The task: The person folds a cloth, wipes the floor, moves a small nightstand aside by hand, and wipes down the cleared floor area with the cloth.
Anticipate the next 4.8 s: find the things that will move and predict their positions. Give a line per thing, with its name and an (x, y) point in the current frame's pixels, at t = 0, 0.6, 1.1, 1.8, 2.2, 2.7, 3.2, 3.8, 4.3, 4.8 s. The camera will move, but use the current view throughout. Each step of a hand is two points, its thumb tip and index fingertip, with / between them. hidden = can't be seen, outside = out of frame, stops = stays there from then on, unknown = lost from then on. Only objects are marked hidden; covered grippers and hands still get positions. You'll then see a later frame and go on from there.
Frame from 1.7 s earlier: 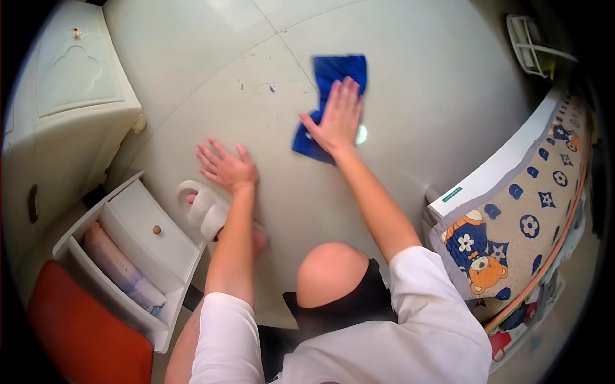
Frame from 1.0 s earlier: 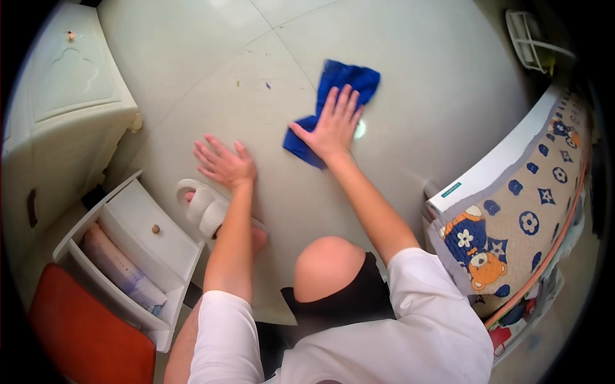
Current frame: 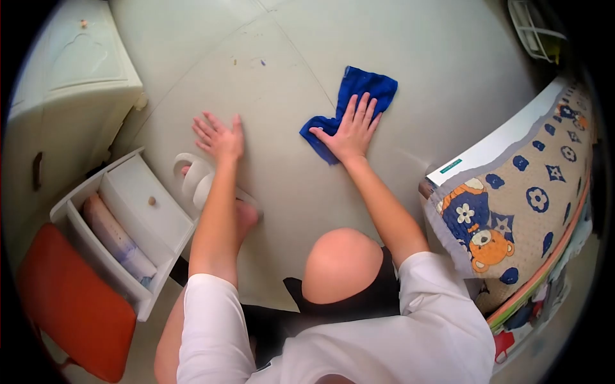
blue cloth: (353, 111) (350, 112) (350, 113) (349, 116) (360, 190) (319, 162) (312, 132) (281, 96) (336, 127) (280, 88)
left hand: (239, 117)/(202, 113) (295, 188)/(256, 169) (274, 202)/(245, 173) (236, 198)/(211, 184) (234, 199)/(211, 186) unknown
right hand: (312, 130)/(358, 94) (313, 127)/(357, 93) (314, 124)/(356, 92) (316, 125)/(357, 95) (330, 202)/(368, 177) (282, 180)/(323, 147) (281, 149)/(322, 116) (242, 115)/(287, 73) (302, 147)/(346, 112) (253, 116)/(276, 65)

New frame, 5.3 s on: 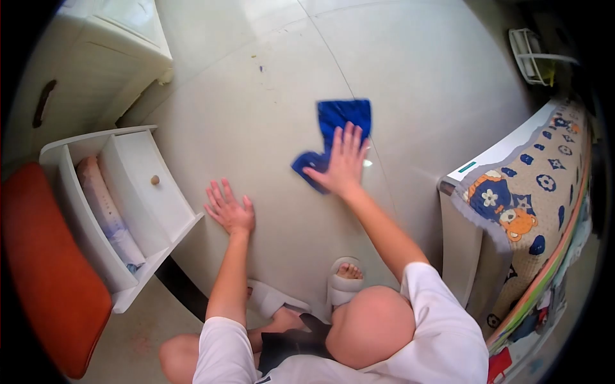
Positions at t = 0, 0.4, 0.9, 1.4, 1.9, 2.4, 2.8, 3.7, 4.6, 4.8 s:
blue cloth: (335, 142) (363, 199) (296, 108) (412, 166) (305, 98) (391, 97) (390, 63) (244, 93) (355, 56) (357, 64)
left hand: (245, 197)/(222, 178) (245, 197)/(222, 179) (246, 197)/(223, 179) (244, 196)/(222, 177) (243, 198)/(221, 179) (225, 137)/(202, 122) (220, 127)/(194, 117) stops
right hand: (306, 170)/(342, 128) (328, 216)/(364, 188) (262, 124)/(295, 90) (382, 166)/(423, 156) (275, 124)/(299, 78) (362, 105)/(398, 82) (365, 61)/(390, 42) (244, 116)/(227, 106) (346, 52)/(337, 36) (347, 63)/(341, 44)

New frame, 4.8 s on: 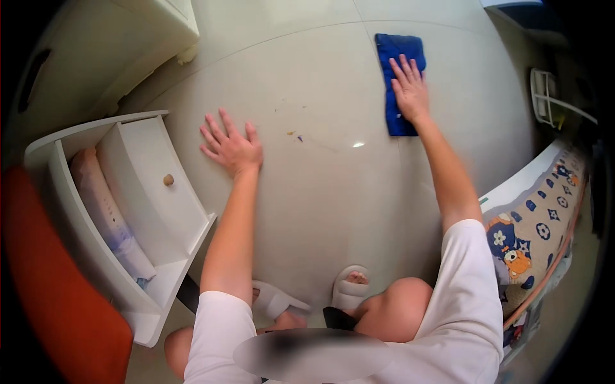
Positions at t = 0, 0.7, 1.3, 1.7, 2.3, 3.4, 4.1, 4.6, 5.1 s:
blue cloth: (403, 84) (405, 100) (286, 33) (262, 64) (258, 78) (275, 79) (320, 43) (273, 65) (265, 108)
left hand: (248, 123)/(220, 108) (246, 123)/(218, 109) (248, 124)/(219, 109) (249, 125)/(219, 110) (249, 125)/(218, 110) (285, 79)/(285, 54) (337, 51)/(339, 29) (286, 66)/(279, 43) (286, 100)/(271, 80)
right hand: (392, 79)/(391, 59) (397, 95)/(403, 73) (271, 33)/(261, 15) (272, 74)/(243, 73) (265, 92)/(236, 98) unknown

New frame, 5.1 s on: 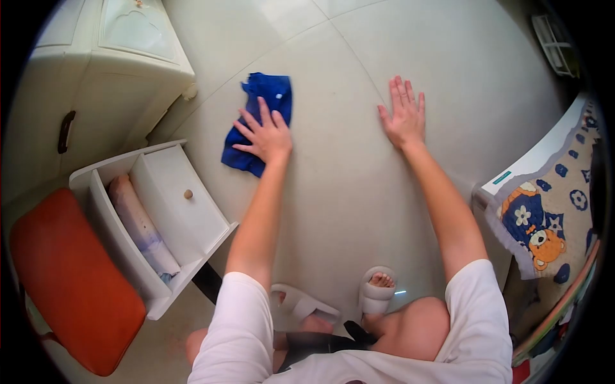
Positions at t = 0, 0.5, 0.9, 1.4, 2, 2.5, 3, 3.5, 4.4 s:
blue cloth: (259, 123) (248, 137) (255, 146) (249, 140) (320, 103) (329, 169) (327, 183) stops
left hand: (276, 112)/(259, 98) (255, 131)/(241, 116) (269, 135)/(250, 122) (257, 133)/(239, 121) (349, 105)/(340, 83) (353, 186)/(357, 160) unknown

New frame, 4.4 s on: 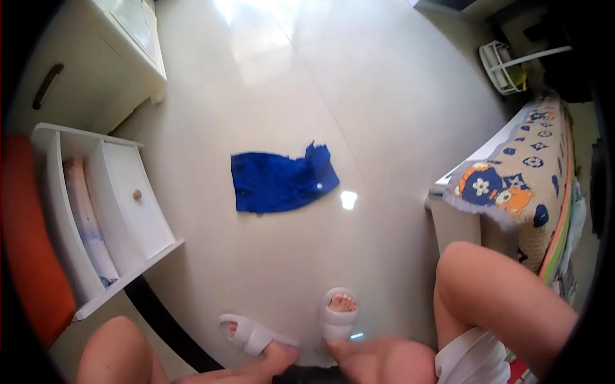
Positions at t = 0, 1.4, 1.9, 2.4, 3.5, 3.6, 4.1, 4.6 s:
blue cloth: (283, 180) (282, 178) (219, 139) (258, 184) (169, 170) (188, 149) (175, 165) (169, 135)

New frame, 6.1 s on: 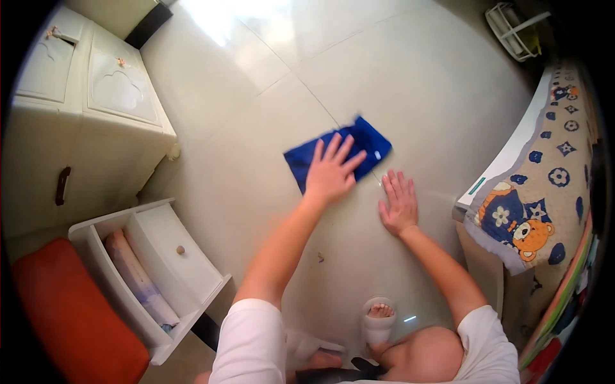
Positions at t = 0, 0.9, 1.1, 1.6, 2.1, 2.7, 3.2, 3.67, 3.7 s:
blue cloth: (337, 156) (332, 168) (324, 175) (314, 178) (333, 246) (329, 158) (359, 230) (387, 163) (393, 161)
left hand: (352, 175)/(362, 153) (329, 189)/(343, 170) (300, 185)/(295, 161) (292, 193)/(286, 170) (309, 260)/(310, 241) (306, 171)/(304, 149) (338, 233)/(344, 213) (362, 191)/(366, 167) (365, 189)/(371, 166)
right hand: (382, 202)/(385, 175) (380, 208)/(388, 177) (379, 207)/(384, 178) (322, 186)/(316, 161) (342, 261)/(336, 236) (337, 166)/(335, 140) (361, 251)/(367, 224) (396, 160)/(398, 138) (400, 157)/(403, 136)

